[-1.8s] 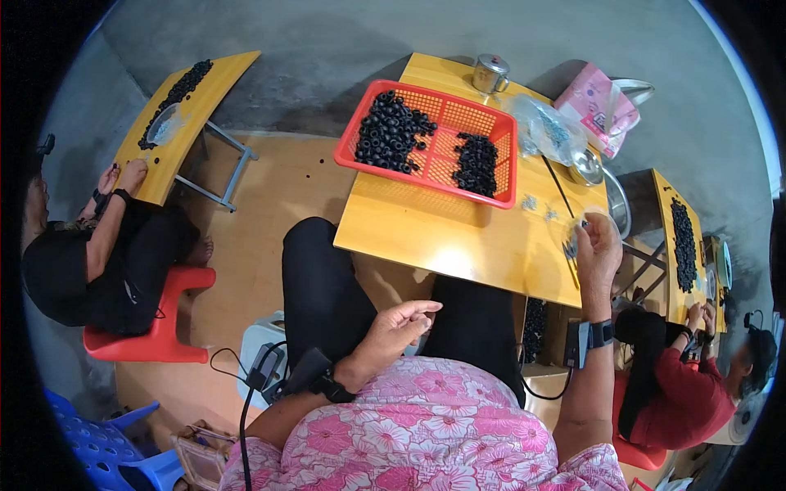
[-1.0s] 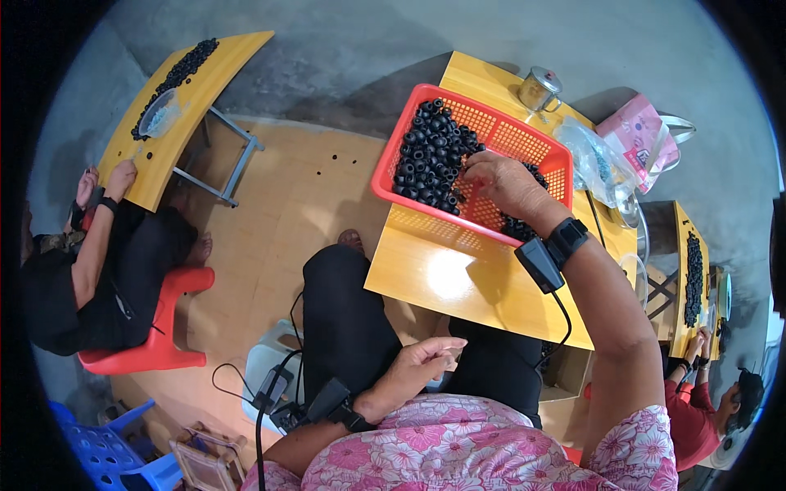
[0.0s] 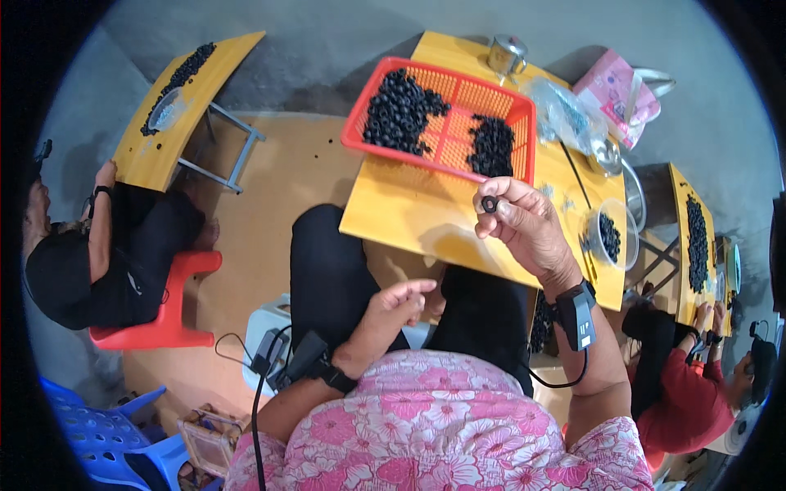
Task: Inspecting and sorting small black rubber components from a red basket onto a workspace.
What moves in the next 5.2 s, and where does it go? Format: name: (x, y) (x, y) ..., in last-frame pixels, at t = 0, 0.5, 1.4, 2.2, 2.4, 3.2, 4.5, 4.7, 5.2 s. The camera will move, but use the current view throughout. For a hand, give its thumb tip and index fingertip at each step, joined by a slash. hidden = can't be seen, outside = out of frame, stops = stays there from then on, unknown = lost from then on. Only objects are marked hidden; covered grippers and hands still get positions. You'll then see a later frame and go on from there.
black rubber ring: (489, 204) (460, 303) (441, 305) (436, 297) (429, 297) (431, 304) stops
left hand: (422, 300)/(433, 287) (447, 318)/(451, 285) (440, 313)/(434, 304) (434, 301)/(435, 300) (430, 303)/(431, 301) (432, 311)/(432, 308) stops
right hand: (502, 204)/(483, 191) (477, 298)/(460, 291) (451, 317)/(447, 301) (456, 308)/(457, 294) (498, 281)/(499, 271) (562, 238)/(564, 220) (513, 261)/(517, 237) (519, 258)/(518, 240) (525, 250)/(522, 244)

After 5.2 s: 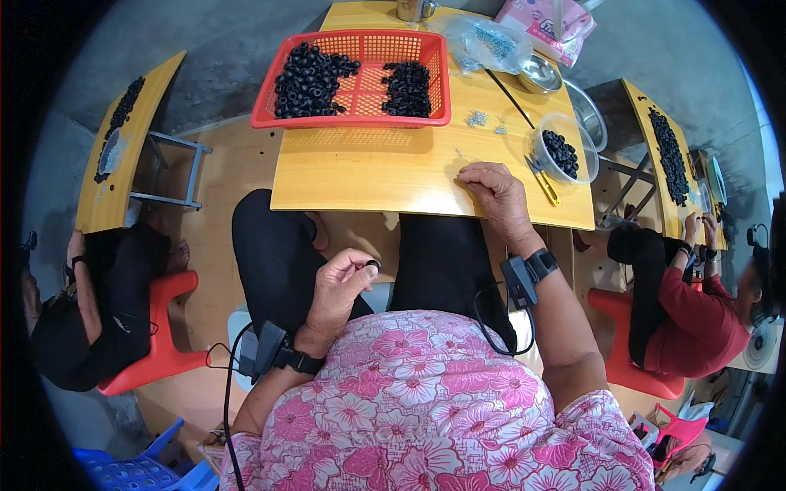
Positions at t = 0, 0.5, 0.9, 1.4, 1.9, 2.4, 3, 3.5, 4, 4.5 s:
black rubber ring: (372, 264) (373, 267) (375, 267) (383, 263) (379, 262) (386, 263) (388, 267) (385, 267) (379, 267) (377, 258)
left hand: (372, 267)/(375, 267) (374, 270)/(376, 269) (377, 272)/(378, 271) (385, 269)/(386, 264) (381, 269)/(381, 263) (388, 275)/(389, 264) (389, 277)/(382, 271) (388, 276)/(381, 269) (384, 276)/(382, 263) (376, 268)/(374, 257)
right hand: (469, 187)/(464, 180) (470, 192)/(461, 184) (472, 195)/(462, 185) (474, 185)/(464, 177) (473, 185)/(464, 179) (459, 193)/(451, 189) (395, 260)/(390, 248) (394, 268)/(384, 257) (389, 266)/(381, 258) (405, 102)/(394, 93)

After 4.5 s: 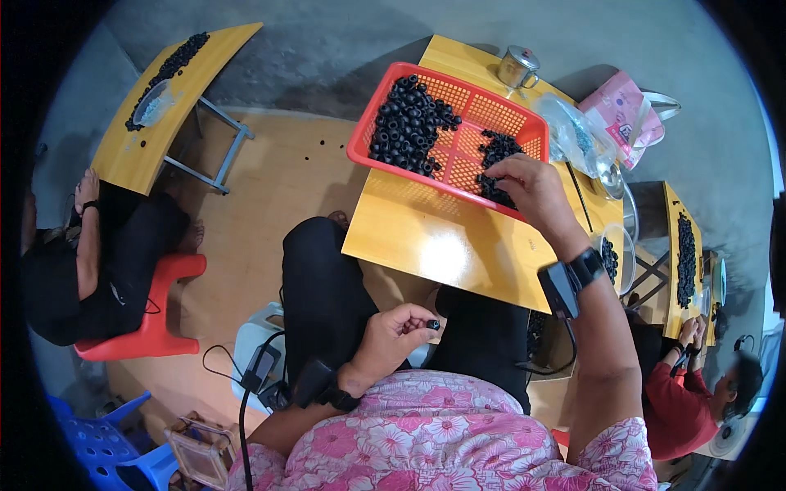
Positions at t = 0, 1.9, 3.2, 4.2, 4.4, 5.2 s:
black rubber ring: (434, 324) (465, 375) (463, 373) (457, 369) (457, 368) (453, 359)
small black insert: hidden (488, 385) (472, 378) (464, 364) (466, 364) hidden
left hand: (430, 333)/(431, 322) (461, 386)/(458, 374) (461, 383)/(454, 374) (457, 375)/(452, 370) (458, 377)/(453, 372) (452, 369)/(448, 366)
right hand: (503, 184)/(496, 172) (501, 382)/(490, 371) (481, 375)/(473, 369) (474, 365)/(465, 354) (476, 361)/(468, 354) (466, 355)/(459, 348)

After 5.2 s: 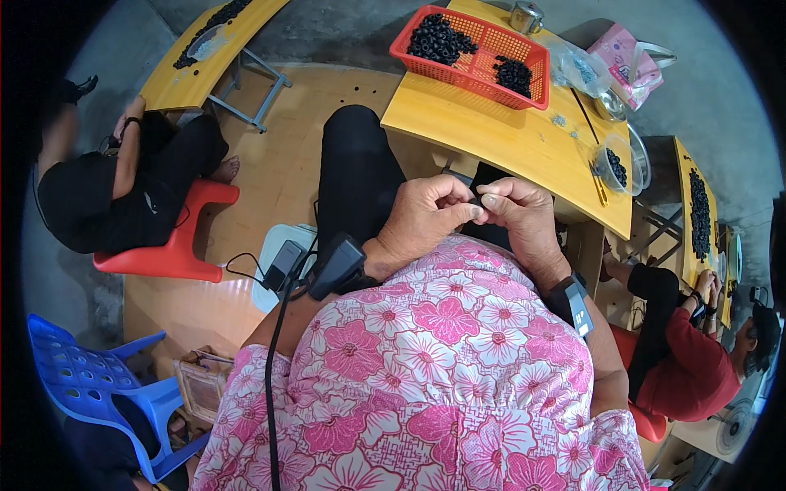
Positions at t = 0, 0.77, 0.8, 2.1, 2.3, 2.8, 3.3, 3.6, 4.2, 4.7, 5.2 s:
left hand: (474, 211)/(471, 209) (472, 210)/(470, 205) (472, 209)/(470, 204) (472, 215)/(475, 185) (479, 217)/(483, 182) (481, 215)/(481, 181) (478, 227)/(482, 188) (478, 226)/(483, 192) (470, 219)/(477, 196) (469, 218)/(471, 202) (464, 210)/(468, 200)
right hand: (487, 196)/(480, 192) (494, 194)/(483, 193) (494, 194)/(482, 195) (483, 201)/(464, 200) (478, 208)/(466, 201) (474, 211)/(467, 197) (471, 224)/(470, 207) (470, 223)/(467, 209) (485, 206)/(464, 204) (486, 201)/(466, 210) (478, 202)/(470, 193)

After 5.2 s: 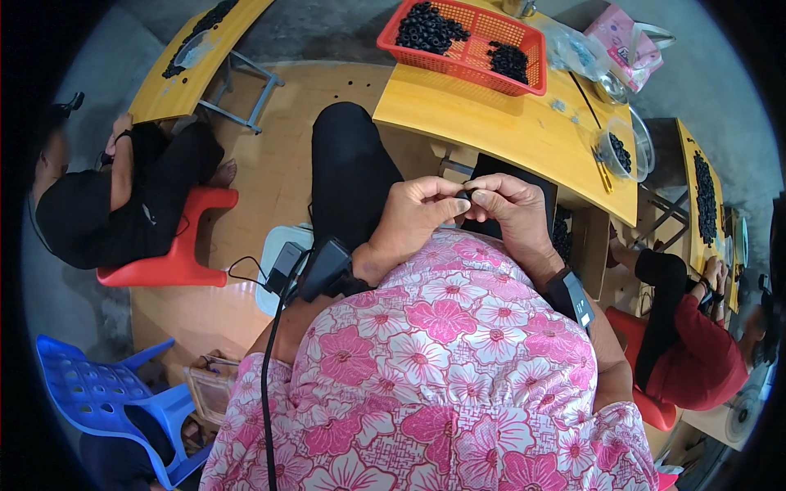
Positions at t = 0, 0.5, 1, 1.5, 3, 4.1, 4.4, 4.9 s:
right hand: (476, 196)/(468, 187) (474, 193)/(467, 188) (475, 193)/(468, 188) (477, 191)/(467, 184) (477, 189)/(460, 201) stops

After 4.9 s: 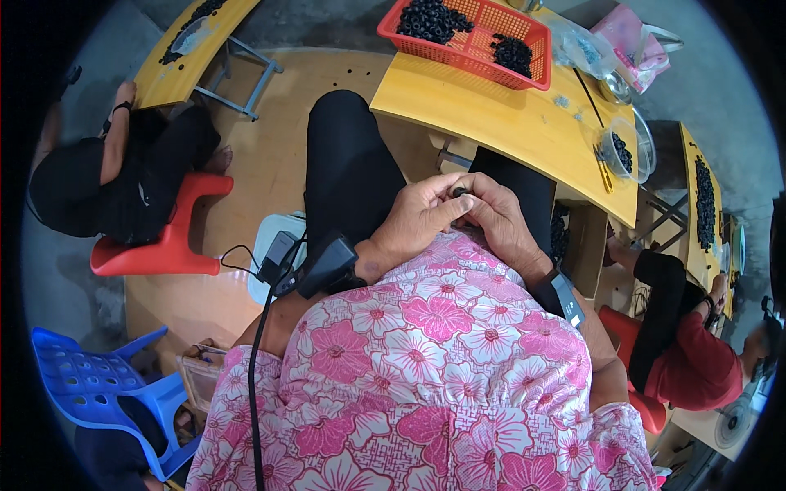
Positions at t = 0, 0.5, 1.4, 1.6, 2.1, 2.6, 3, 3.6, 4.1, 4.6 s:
left hand: (471, 200)/(474, 176) (467, 197)/(472, 174) (455, 192)/(455, 186) stops
right hand: (465, 196)/(452, 196) (473, 183)/(455, 190) (471, 185)/(463, 181) (469, 188)/(462, 182) (469, 185)/(462, 182) (468, 183)/(459, 177) (468, 184)/(461, 181) (471, 185)/(460, 178) (473, 181)/(462, 178) (473, 177)/(460, 193)

